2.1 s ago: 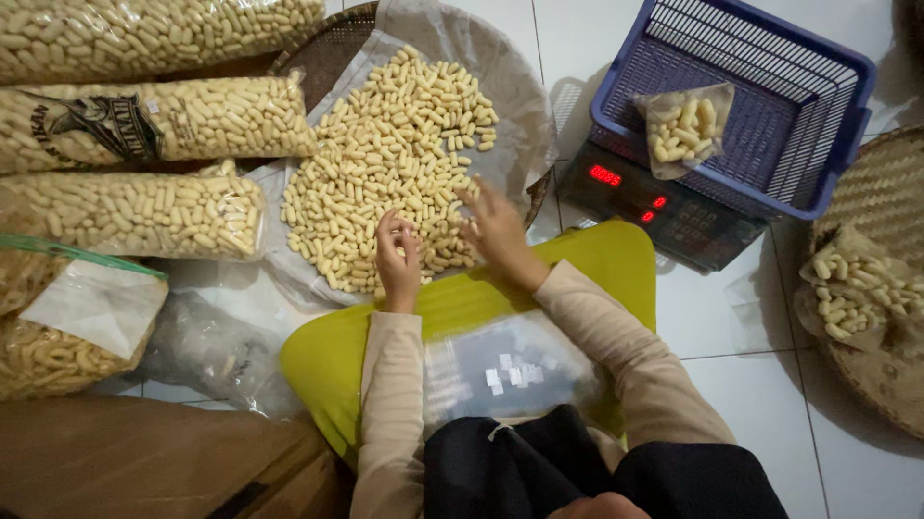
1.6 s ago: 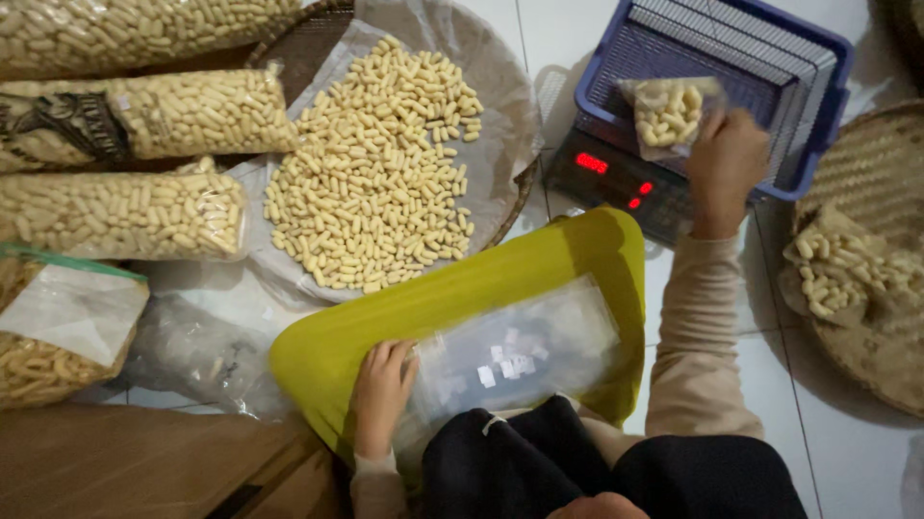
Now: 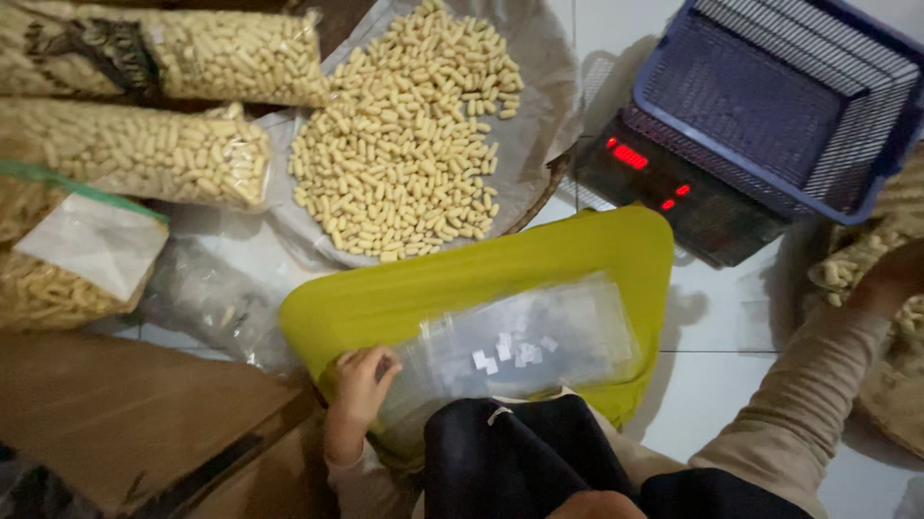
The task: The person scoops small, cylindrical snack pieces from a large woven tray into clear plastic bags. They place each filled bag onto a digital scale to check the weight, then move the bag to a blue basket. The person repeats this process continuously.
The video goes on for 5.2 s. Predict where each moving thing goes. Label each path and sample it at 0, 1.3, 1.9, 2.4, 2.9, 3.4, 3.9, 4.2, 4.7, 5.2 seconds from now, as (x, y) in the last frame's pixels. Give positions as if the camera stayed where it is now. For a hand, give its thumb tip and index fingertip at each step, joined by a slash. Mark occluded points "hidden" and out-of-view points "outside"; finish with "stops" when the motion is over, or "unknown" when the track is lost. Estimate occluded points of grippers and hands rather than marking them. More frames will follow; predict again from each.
small clear plastic snack bag: hidden (424, 219) (416, 191) (421, 186) (425, 188) (442, 191) (444, 192) (442, 195) (441, 196) (423, 187)
left hand: (399, 367)/(391, 362) (374, 199)/(345, 185) (438, 221)/(445, 207) (435, 216)/(439, 204) (437, 218)/(440, 206) (448, 220)/(450, 203) (448, 221)/(450, 210) (448, 222)/(448, 213) (449, 224)/(449, 218) (424, 216)/(435, 191)

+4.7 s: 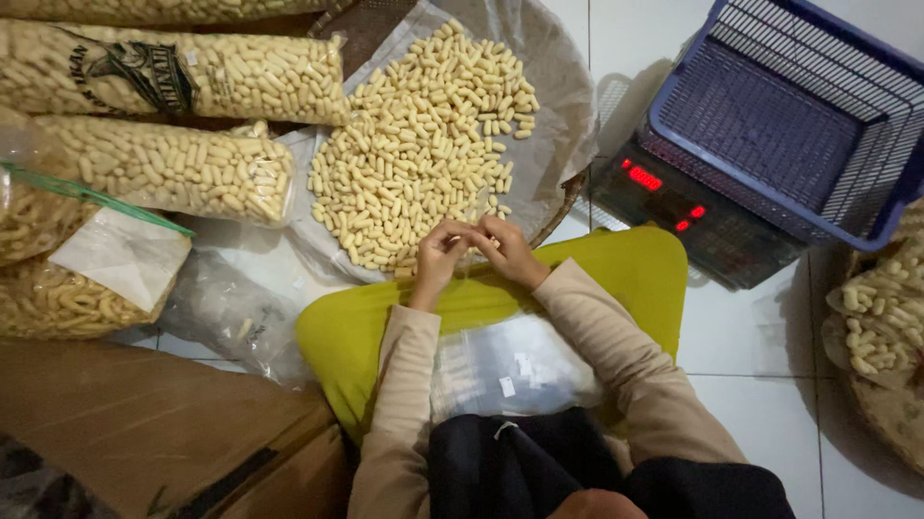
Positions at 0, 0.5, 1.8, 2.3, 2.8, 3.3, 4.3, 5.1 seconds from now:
small clear plastic snack bag: (462, 211) (445, 202) (360, 219) (433, 203) (469, 197) (455, 181) (431, 184) (416, 189)
left hand: (470, 238)/(469, 232) (446, 231)/(458, 206) (340, 251)/(343, 236) (408, 213)/(412, 196) (454, 180)/(460, 175) (440, 179)/(436, 157) (447, 193)/(436, 163) (417, 188)/(422, 178)
right hand: (474, 235)/(480, 238) (477, 252)/(483, 249) (403, 255)/(384, 207) (439, 198)/(434, 187) (459, 159)/(463, 149) (494, 165)/(502, 130) (446, 178)/(450, 160) (455, 236)/(459, 224)

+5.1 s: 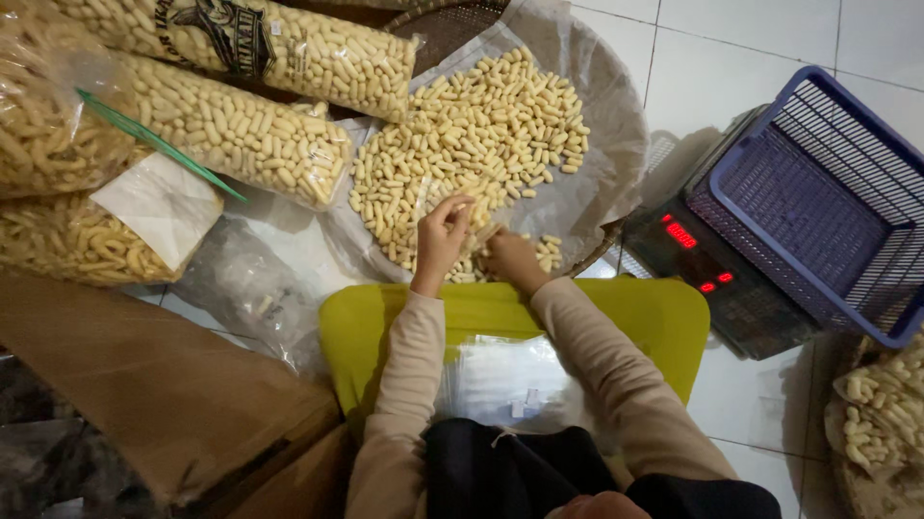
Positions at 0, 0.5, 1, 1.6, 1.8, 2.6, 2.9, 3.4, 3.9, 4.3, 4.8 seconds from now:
small clear plastic snack bag: (465, 209) (464, 203) (464, 202) (464, 202) (462, 202) (449, 168) (448, 183) (476, 202) (467, 197) (465, 180) (490, 210)
left hand: (467, 208)/(472, 199) (490, 230)/(474, 186) (481, 216)/(473, 203) (478, 234)/(477, 220) (487, 238)/(484, 224) (446, 211)/(440, 207) (450, 214)/(445, 209) (485, 230)/(480, 220) (465, 213)/(458, 206) (451, 215)/(445, 210) (486, 231)/(481, 220)
right hand: (481, 259)/(487, 248) (498, 197)/(499, 179) (502, 230)/(517, 200) (501, 223)/(504, 209) (508, 187)/(518, 172) (448, 268)/(446, 235) (471, 250)/(467, 229) (499, 175)/(505, 150) (503, 232)/(513, 202) (495, 258)/(491, 246) (499, 183)/(499, 170)

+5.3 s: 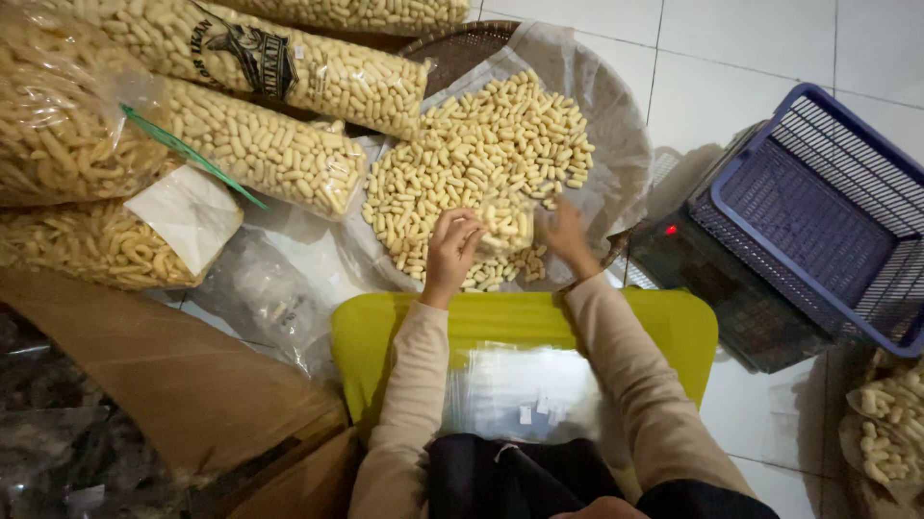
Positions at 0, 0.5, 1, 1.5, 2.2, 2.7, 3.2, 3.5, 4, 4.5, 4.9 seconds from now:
small clear plastic snack bag: (504, 223) (449, 225) (470, 216) (484, 212) (476, 212) (485, 217) (472, 212) (465, 215) (483, 218) (505, 224) (491, 211)
left hand: (482, 228)/(479, 223) (420, 219)/(422, 217) (465, 221)/(461, 219) (487, 237)/(480, 232) (482, 233)/(478, 226) (499, 242)/(492, 236) (484, 234)/(475, 219) (470, 228)/(463, 211) (493, 243)/(490, 234) (509, 254)/(511, 245) (490, 236)/(485, 225)
right hand: (533, 215)/(548, 189) (472, 289)/(469, 272) (513, 208)/(510, 187) (511, 189)/(517, 176) (493, 275)/(496, 257) (489, 195)/(498, 185) (522, 219)/(529, 203) (479, 290)/(474, 266) (522, 206)/(529, 187) (530, 228)/(513, 210) (523, 245)/(533, 220)

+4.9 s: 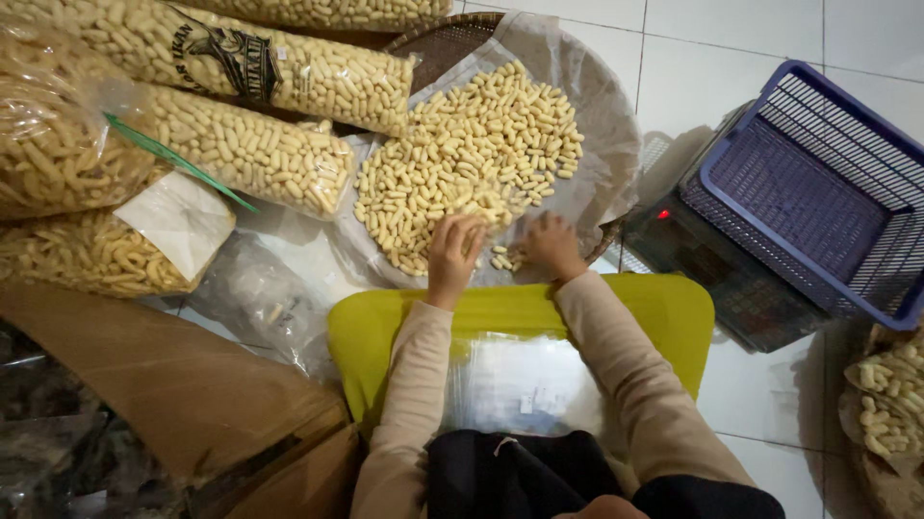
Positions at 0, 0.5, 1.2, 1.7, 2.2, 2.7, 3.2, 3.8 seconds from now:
small clear plastic snack bag: (482, 206) (475, 205) (497, 218) (516, 220) (816, 173) (816, 198) (794, 199) (795, 196)
left hand: (483, 231)/(477, 221) (474, 226)/(468, 217) (504, 252)/(505, 244) (503, 255)/(500, 239) (452, 229)/(440, 207) (452, 226)/(443, 206) (453, 227)/(446, 208) (457, 228)/(451, 208)
right hand: (518, 239)/(527, 214) (496, 277)/(497, 267) (520, 201)/(523, 194) (565, 204)/(550, 203) (892, 242)/(897, 202) (903, 242)/(896, 213) (867, 231)/(859, 232) (822, 230)/(856, 200)

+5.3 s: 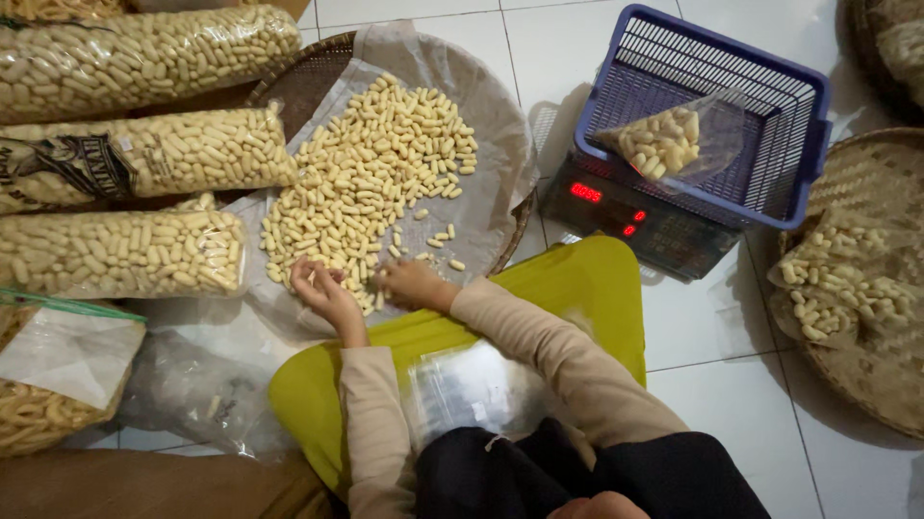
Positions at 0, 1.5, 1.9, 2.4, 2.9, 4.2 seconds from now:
handful of snack pieces: hidden (408, 273) (430, 214) (729, 147) hidden hidden
left hand: (318, 266)/(304, 259) (329, 260)/(318, 252) stops
right hand: (387, 295)/(374, 278) (402, 293)/(398, 275) (428, 220)/(427, 210) (709, 141)/(724, 129) (432, 260)/(423, 233) (680, 122)/(690, 116)

